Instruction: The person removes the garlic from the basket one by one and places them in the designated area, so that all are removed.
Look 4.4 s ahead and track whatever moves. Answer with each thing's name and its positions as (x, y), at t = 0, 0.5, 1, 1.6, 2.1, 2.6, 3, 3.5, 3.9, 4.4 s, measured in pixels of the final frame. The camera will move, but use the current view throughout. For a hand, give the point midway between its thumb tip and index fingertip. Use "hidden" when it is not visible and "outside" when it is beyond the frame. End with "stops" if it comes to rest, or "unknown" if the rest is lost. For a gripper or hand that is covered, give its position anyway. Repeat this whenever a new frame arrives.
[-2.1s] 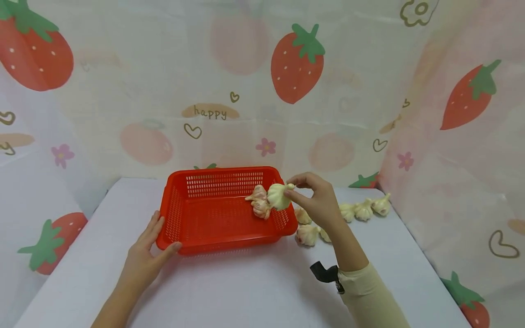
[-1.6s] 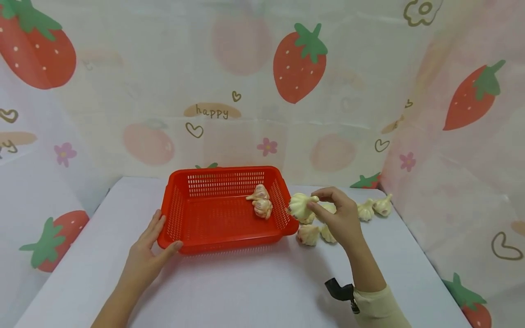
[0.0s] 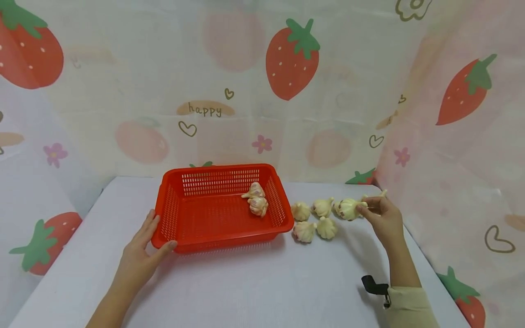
white garlic bulb: (348, 210) (350, 218) (350, 224) stops
right hand: (350, 201) (351, 209) (349, 214) (348, 215) (346, 214) (346, 213) (352, 206) (337, 191) (310, 170) (273, 154)

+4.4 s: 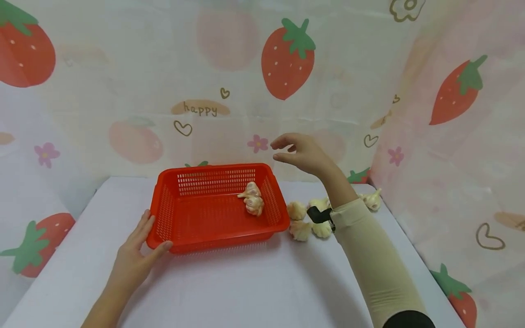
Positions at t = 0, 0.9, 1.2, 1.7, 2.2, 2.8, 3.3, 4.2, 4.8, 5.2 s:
long-stemmed garlic bulb: (251, 190) (251, 190) (251, 190) (251, 190) (250, 198) (249, 198) (247, 197) (234, 178) (242, 177) (258, 183)
right hand: (268, 154) (238, 170) (238, 178) (238, 184) (238, 193) (238, 199) (235, 192) (232, 167) (240, 166) (258, 171)

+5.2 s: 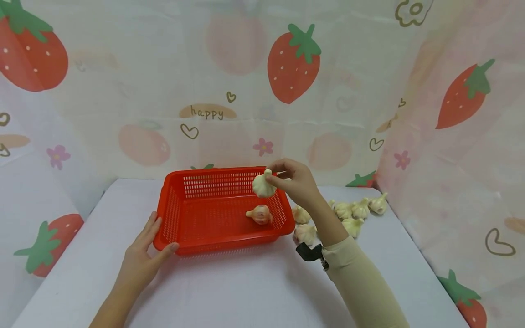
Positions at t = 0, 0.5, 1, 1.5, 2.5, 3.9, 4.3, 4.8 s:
long-stemmed garlic bulb: (264, 186) (287, 195) (308, 206) (323, 209) (357, 204) (377, 219) (375, 224) (371, 227)
right hand: (263, 174) (288, 185) (309, 197) (324, 200) (356, 195) (373, 207) (371, 212) (368, 214)

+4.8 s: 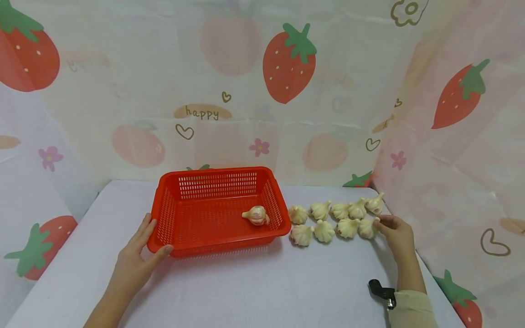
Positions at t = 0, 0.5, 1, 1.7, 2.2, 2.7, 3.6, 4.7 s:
right hand: (365, 215) (365, 214) (368, 213) (372, 204) (364, 197) (332, 186) (272, 172) (239, 193)

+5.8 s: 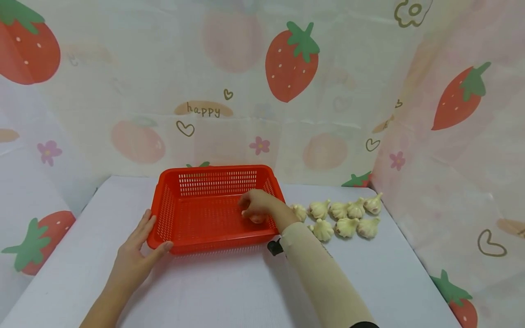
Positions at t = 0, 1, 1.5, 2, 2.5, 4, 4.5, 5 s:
white garlic bulb: (257, 216) (257, 217) (256, 214) (250, 208) (247, 205) (279, 208) (300, 209) (316, 210)
right hand: (239, 207) (241, 210) (240, 206) (238, 196) (241, 190) (283, 197) (306, 198) (320, 201)

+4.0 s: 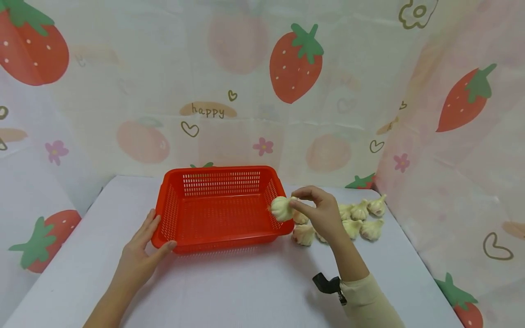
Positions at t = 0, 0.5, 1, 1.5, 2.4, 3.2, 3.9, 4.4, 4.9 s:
white garlic bulb: (282, 209) (304, 210) (319, 211) (342, 206) (382, 208) (394, 222) (391, 230) stops
right hand: (286, 198) (309, 199) (324, 202) (346, 198) (383, 200) (393, 212) (389, 219) (389, 220) (394, 216)

